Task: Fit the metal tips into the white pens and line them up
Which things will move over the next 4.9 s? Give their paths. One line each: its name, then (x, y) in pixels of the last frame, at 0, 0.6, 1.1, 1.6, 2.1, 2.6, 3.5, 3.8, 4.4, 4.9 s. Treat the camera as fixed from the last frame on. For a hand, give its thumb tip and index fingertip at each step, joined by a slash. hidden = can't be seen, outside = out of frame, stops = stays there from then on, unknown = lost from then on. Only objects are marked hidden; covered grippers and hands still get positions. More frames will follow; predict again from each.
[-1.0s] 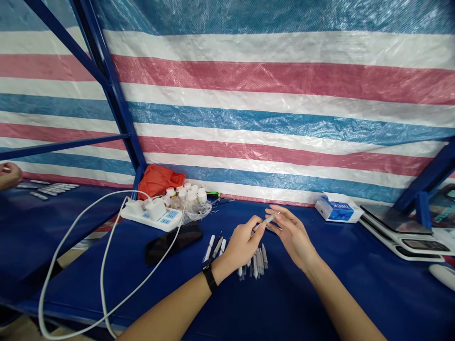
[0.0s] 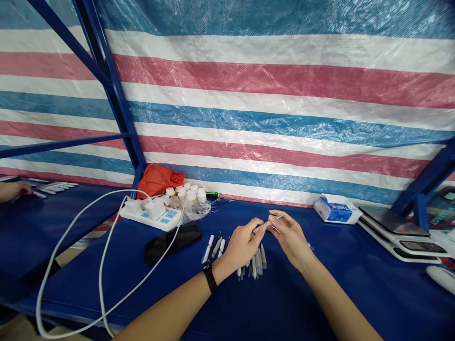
white pen barrel: (257, 229) (254, 230) (253, 229) (255, 230) (258, 233) (260, 236) (261, 238) (265, 252) (259, 238) (258, 236)
grey pen grip with metal tip: (272, 220) (278, 214) (286, 214) (284, 217) (293, 215) (293, 215) (289, 219) (281, 220) (287, 226) hidden
grey pen grip: (264, 256) (264, 256) (264, 256) (264, 256) (264, 256) (264, 256) (264, 256) (272, 264) (284, 258) (294, 265)
grey pen grip: (259, 262) (259, 262) (259, 262) (259, 262) (259, 262) (259, 262) (259, 262) (268, 270) (280, 267) (294, 271)
left hand: (265, 226)/(265, 232) (264, 225)/(266, 231) (263, 223)/(263, 231) (264, 226)/(264, 231) (268, 231)/(267, 235) (269, 234)/(269, 240) (270, 239)/(268, 246) (271, 254)/(266, 260) (266, 239)/(264, 246) (264, 234)/(264, 241)
right hand: (270, 216)/(270, 211) (279, 212)/(280, 206) (289, 207)/(293, 209) (276, 210)/(269, 214) (288, 204)/(281, 217) (288, 204)/(283, 218) (286, 205)/(283, 220) (276, 208)/(276, 226) (279, 211)/(285, 231) (284, 244)/(290, 253)

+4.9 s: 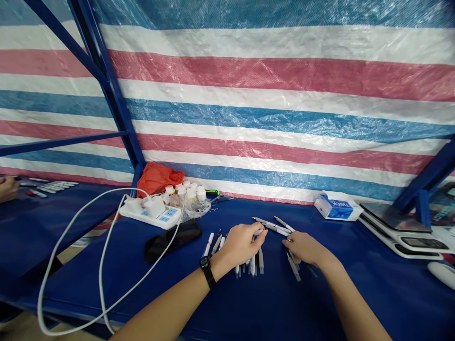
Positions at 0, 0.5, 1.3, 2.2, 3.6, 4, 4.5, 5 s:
white pen barrel: (257, 233) (277, 266) (266, 252) (265, 246) (266, 248) stops
grey pen grip: (294, 268) (288, 264) (280, 258) (274, 261) stops
left hand: (264, 232)/(263, 239) (285, 288)/(275, 270) (275, 271)/(266, 256) (272, 248)/(261, 251) (272, 252)/(264, 254) (273, 256)/(265, 258) (273, 256)/(266, 260) (274, 255)/(268, 257)
right hand: (284, 241)/(290, 250) (280, 236)/(287, 245) (278, 237)/(283, 249) (273, 235)/(274, 249) (272, 232)/(275, 248) (269, 236)/(273, 251) (267, 232)/(274, 247) (267, 222)/(269, 241)

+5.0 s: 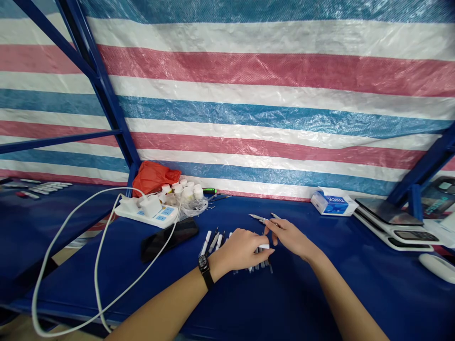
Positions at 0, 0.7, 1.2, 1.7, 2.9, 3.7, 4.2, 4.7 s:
white pen barrel: (264, 246) (264, 246) (263, 246) (263, 241) (261, 235) (253, 222) (257, 240) hidden
grey pen grip with metal tip: hidden hidden hidden (271, 221) (274, 224) (284, 254) (279, 251) (275, 252)
left hand: (270, 251)/(265, 253) (272, 250)/(260, 256) (271, 250)/(260, 255) (269, 244)/(266, 247) (265, 236)/(263, 240) (262, 219)/(263, 225) (263, 218)/(255, 230) (259, 232)/(258, 237)
right hand: (263, 219)/(265, 237) (272, 220)/(269, 229) (267, 213)/(269, 228) (265, 214)/(258, 219) (270, 207)/(264, 217) (270, 234)/(281, 243) (266, 237)/(274, 245) (266, 235)/(271, 243)

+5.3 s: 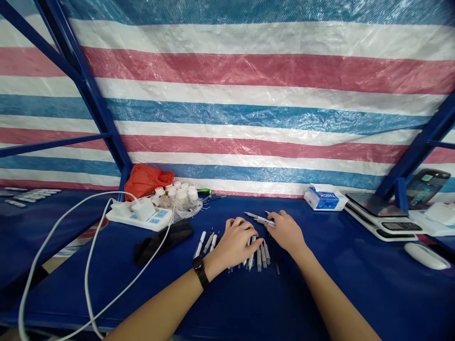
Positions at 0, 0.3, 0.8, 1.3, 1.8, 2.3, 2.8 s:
white pen with grey grip: (266, 223) (267, 224) (275, 234) (266, 232) (268, 237) (272, 240) (272, 240)
left hand: (262, 240)/(257, 241) (263, 243)/(260, 242) (263, 242)/(261, 242) (261, 241)/(258, 241) (256, 231)/(255, 234) stops
right hand: (269, 223)/(267, 218) (273, 219)/(274, 217) (277, 228)/(286, 234) (272, 238)/(275, 241) (272, 244)/(279, 254) (271, 267)/(278, 274) (274, 256)/(272, 263)

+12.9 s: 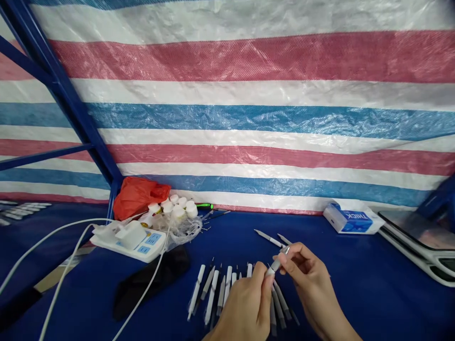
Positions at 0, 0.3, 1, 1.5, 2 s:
white pen with grey grip: (274, 266) (273, 266) (262, 268) (266, 267) (271, 272)
left hand: (270, 276)/(269, 293) (272, 269)/(268, 290) (268, 273)/(261, 285) (266, 273)/(266, 285) (270, 278)/(274, 280)
right hand: (279, 254)/(284, 262) (285, 259)/(277, 249) (277, 256)/(270, 241) (275, 260)/(266, 243) (271, 263)/(269, 248)

